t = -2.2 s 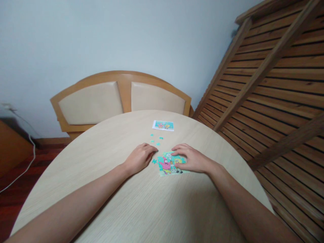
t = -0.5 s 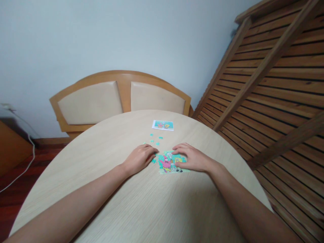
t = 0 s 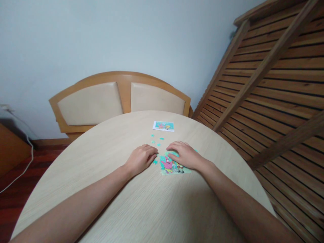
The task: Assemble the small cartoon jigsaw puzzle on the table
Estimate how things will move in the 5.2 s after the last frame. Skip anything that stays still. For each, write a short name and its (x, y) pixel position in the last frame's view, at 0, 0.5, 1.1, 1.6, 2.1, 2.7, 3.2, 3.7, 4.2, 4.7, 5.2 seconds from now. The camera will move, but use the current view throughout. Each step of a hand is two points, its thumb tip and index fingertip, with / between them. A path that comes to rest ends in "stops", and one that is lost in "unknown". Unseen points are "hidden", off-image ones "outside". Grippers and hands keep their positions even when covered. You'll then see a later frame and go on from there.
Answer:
pale green and white puzzle piece: (153, 142) (151, 142) (155, 142) (158, 149) (159, 150) (161, 152) stops
left hand: (155, 155)/(158, 155) (149, 152)/(149, 154) (153, 158)/(158, 158) (154, 157)/(159, 155) (154, 158)/(160, 157) stops
right hand: (169, 156)/(167, 151) (151, 142)/(152, 141) (155, 141)/(156, 140) (160, 149)/(158, 150) (160, 149)/(159, 150) (163, 154)/(161, 152) (163, 153)/(161, 153) (162, 154)/(161, 153) stops

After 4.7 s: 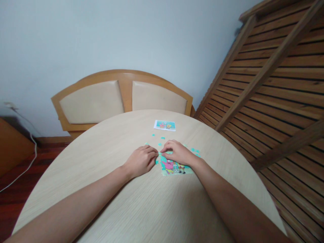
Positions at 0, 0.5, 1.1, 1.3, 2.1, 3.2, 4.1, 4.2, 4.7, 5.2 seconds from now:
pale green and white puzzle piece: (160, 153) (160, 153) (189, 143) (188, 145) (184, 146) stops
light turquoise patterned puzzle piece: hidden hidden hidden hidden hidden (149, 153) (156, 146) (161, 146) (164, 149) (164, 151)
left hand: (156, 158)/(159, 158) (156, 159)/(162, 158) (158, 159)/(162, 158) (157, 160)/(162, 158) (155, 161)/(162, 161) (148, 147)/(150, 148) (155, 150)/(155, 144) (156, 153)/(157, 151) (159, 162)/(164, 163) (159, 163)/(164, 163)
right hand: (163, 155)/(161, 154) (161, 154)/(161, 154) (191, 143)/(189, 143) (188, 146)/(188, 144) (187, 148)/(185, 146) (177, 150)/(174, 149) (159, 148)/(156, 146) (162, 148)/(160, 147) (165, 150)/(163, 150) (165, 152)/(164, 152)

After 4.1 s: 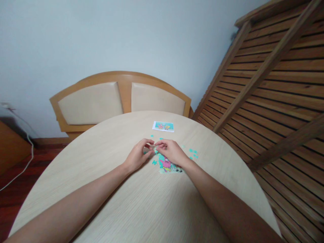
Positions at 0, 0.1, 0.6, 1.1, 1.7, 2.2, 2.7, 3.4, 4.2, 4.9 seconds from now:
light turquoise patterned puzzle piece: (154, 146) (160, 146) (162, 149) (162, 151) (164, 152) hidden hidden hidden hidden hidden
left hand: (153, 151)/(154, 145) (155, 153)/(156, 151) (157, 162)/(163, 163) (158, 163)/(162, 163) (158, 163)/(163, 162) (160, 167)/(167, 166) (160, 164)/(166, 163) (160, 164)/(166, 164) (147, 149)/(150, 147) (154, 156)/(154, 149)
right hand: (157, 149)/(154, 147) (161, 148)/(158, 147) (163, 150)/(162, 150) (164, 152)/(162, 152) (168, 150)/(167, 151) (200, 158)/(199, 155) (198, 156)/(194, 153) (196, 150)/(192, 148) (189, 149)/(186, 146) (165, 143)/(163, 138)

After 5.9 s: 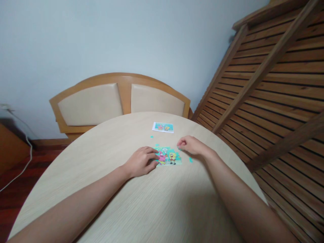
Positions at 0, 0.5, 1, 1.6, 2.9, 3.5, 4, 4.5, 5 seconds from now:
teal puzzle piece: (178, 148) (182, 154) (181, 156) (181, 156) hidden hidden hidden hidden hidden
left hand: (158, 163)/(160, 160) (158, 163)/(160, 160) (158, 163)/(160, 160) (158, 163)/(160, 160) (151, 159)/(151, 157) (152, 158)/(152, 159) (152, 157)/(153, 159) (146, 152)/(148, 151) (146, 155)/(147, 152)
right hand: (180, 148)/(178, 148) (186, 157)/(186, 158) (186, 157)/(186, 160) (186, 157)/(183, 159) (185, 157)/(183, 159) (185, 157)/(182, 159) (185, 157)/(182, 157) (159, 158)/(154, 157) (158, 162)/(153, 163)

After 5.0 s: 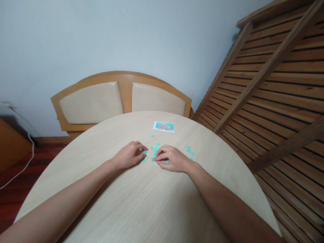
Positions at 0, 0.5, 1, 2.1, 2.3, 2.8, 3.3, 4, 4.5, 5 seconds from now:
left hand: (146, 154)/(148, 152) (147, 157)/(147, 155) (150, 157)/(152, 156) (156, 155)/(155, 157) (155, 158)/(157, 157) (154, 161)/(155, 161) (153, 161)/(153, 162) (153, 162)/(154, 162) (142, 163)/(144, 158) (142, 165)/(143, 162)
right hand: (158, 162)/(154, 162) (157, 162)/(154, 160) (157, 161)/(154, 159) (157, 157)/(156, 156) (158, 156)/(157, 155) (159, 156)/(158, 156) (159, 157)/(159, 157) (159, 159)/(156, 159) (159, 161)/(156, 160) (159, 164)/(156, 163)

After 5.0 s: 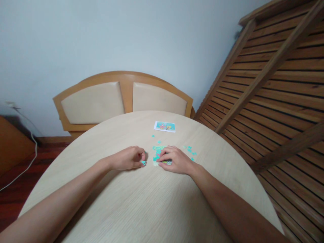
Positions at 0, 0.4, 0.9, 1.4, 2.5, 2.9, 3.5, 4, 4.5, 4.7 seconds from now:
turquoise edge puzzle piece: (144, 163) (147, 156) (151, 157) (155, 154) (180, 148) (180, 150) hidden hidden hidden hidden
left hand: (143, 165)/(144, 162) (147, 156)/(147, 158) (150, 157)/(153, 157) (156, 154)/(153, 153) (159, 174)/(167, 166) (159, 169)/(166, 164) (149, 154)/(152, 152) (155, 169)/(162, 165) stops
right hand: (160, 164)/(157, 164) (160, 163)/(157, 160) (164, 151)/(161, 151) (157, 156)/(153, 153) (180, 147)/(179, 148) (183, 149)/(179, 148) (164, 143)/(164, 142) (160, 144)/(160, 143) (163, 144)/(162, 143) (164, 144)/(162, 142)

